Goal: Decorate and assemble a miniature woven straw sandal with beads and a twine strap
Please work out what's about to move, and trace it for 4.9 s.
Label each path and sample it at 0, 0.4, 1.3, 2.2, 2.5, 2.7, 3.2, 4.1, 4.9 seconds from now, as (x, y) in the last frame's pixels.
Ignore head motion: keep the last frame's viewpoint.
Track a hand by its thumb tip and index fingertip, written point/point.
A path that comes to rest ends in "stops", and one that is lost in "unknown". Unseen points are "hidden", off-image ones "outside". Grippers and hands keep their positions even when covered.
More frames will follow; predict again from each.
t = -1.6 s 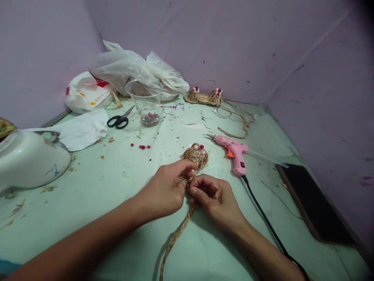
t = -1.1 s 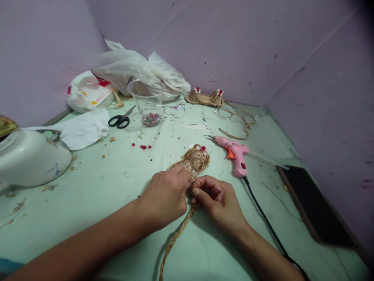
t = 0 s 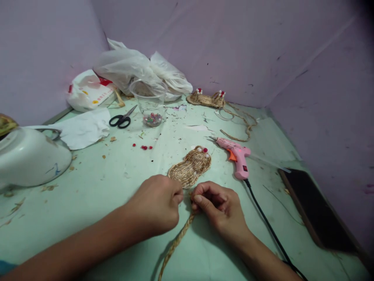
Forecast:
left hand: (176, 197)/(173, 209) (150, 161)/(156, 158) (185, 193)/(188, 203) (185, 193)/(185, 203) (187, 192)/(189, 201) (186, 194)/(189, 203) (190, 192)/(189, 199) stops
right hand: (194, 196)/(197, 203) (192, 193)/(194, 199) (190, 196)/(193, 199) (200, 194)/(190, 194) (202, 195)/(195, 198) (202, 192)/(197, 194) (199, 193)/(198, 192) (199, 196)/(193, 196) (199, 194)/(194, 195)

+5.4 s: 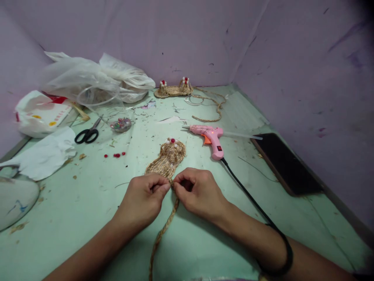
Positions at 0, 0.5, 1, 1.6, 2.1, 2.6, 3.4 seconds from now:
braided twine strap: (162, 232) (162, 229) (162, 230) (155, 225) (155, 222) (151, 228) (151, 221)
left hand: (167, 185)/(168, 194) (158, 188)/(159, 194) (154, 187)/(155, 195) (159, 186)/(155, 196) (155, 180)/(151, 185) (167, 175)/(164, 183) (155, 184)/(153, 188)
right hand: (178, 186)/(173, 188) (184, 185)/(180, 188) (183, 184)/(182, 188) (172, 175)/(168, 173) (169, 178)/(168, 173) (158, 181)/(162, 165) (161, 171)/(166, 171)

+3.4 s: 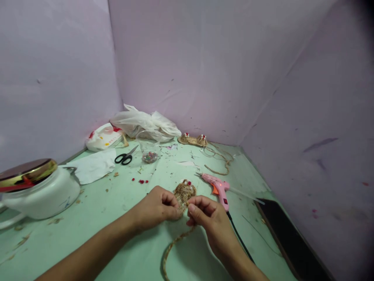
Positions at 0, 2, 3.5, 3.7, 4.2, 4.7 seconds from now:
braided twine strap: (172, 244) (179, 232) (187, 275) (181, 276) (176, 261) (181, 270)
black-handled scissors: (126, 156) hidden (180, 230) (180, 230) (175, 221) (179, 229)
right hand: (186, 204)/(186, 206) (200, 193)/(199, 194) (193, 201)/(193, 200) (194, 201)/(194, 200) (197, 197)/(197, 198) (197, 197)/(198, 196)

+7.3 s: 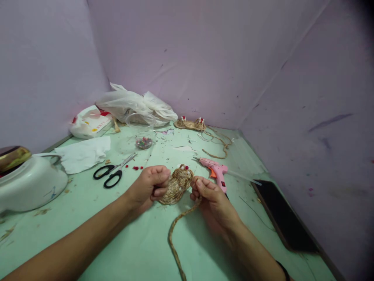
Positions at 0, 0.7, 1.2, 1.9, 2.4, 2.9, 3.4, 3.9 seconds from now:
braided twine strap: (172, 226) (172, 223) (172, 222) (173, 220) (197, 223) (194, 221) (204, 222) (196, 221)
black-handled scissors: (114, 171) (114, 171) (114, 171) (122, 163) (144, 165) (167, 181) stops
left hand: (174, 170)/(160, 179) (107, 141)/(103, 141) (103, 151)/(103, 140) (116, 173)/(116, 172) (143, 172)/(143, 164) (155, 190)/(167, 176) (152, 183)/(165, 172) (154, 183)/(166, 172)
right hand: (194, 182)/(194, 188) (193, 182)/(193, 182) (193, 183)/(193, 182) (198, 178)/(197, 177) (200, 174)/(198, 176) (194, 180)/(194, 174) stops

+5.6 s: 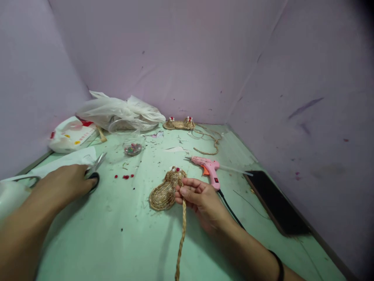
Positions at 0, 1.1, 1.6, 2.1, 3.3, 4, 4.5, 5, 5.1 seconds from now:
braided twine strap: (183, 230) (154, 242) (150, 231) (154, 226) (196, 224) (193, 243) (198, 231) (197, 226) (196, 225)
pink hot glue gun: (208, 167) (208, 167) (208, 167) (208, 167) (208, 167) (208, 167) (210, 172) (198, 150) (195, 145)
right hand: (179, 189)/(183, 183) (157, 224)/(156, 211) (153, 244)/(147, 253) (155, 241)/(158, 259) (171, 203)/(171, 210) (178, 209)/(174, 205) (217, 191)/(223, 190) (208, 159)/(208, 156) (204, 156)/(205, 154)

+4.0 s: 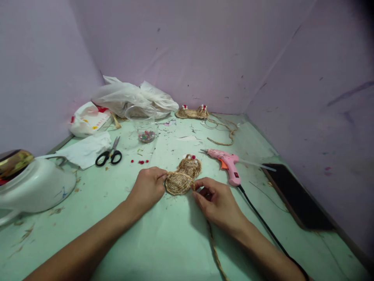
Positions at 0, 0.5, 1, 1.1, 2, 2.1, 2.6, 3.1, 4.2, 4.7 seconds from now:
braided twine strap: (209, 226) (214, 216) (212, 211) (212, 210) (209, 215) (209, 215) (206, 202) (194, 172) (200, 170) (198, 170)
pink hot glue gun: (227, 162) (226, 162) (213, 139) (209, 133) stops
left hand: (165, 178)/(169, 187) (166, 177)/(171, 181) (165, 176)/(170, 180) (165, 176)/(170, 180) (166, 176)/(169, 183) (166, 179)/(169, 185) (167, 181)/(171, 183) (167, 180)/(174, 180) (172, 178)/(174, 174) (168, 178)/(173, 172)
right hand: (194, 194)/(189, 190) (233, 181)/(239, 180) (223, 148)/(223, 146) (219, 145)/(220, 143) (191, 181)/(189, 182) (190, 178)/(188, 178) (206, 208)/(205, 205) (196, 183)/(190, 183) (188, 183)/(189, 176) (188, 182)/(190, 181)

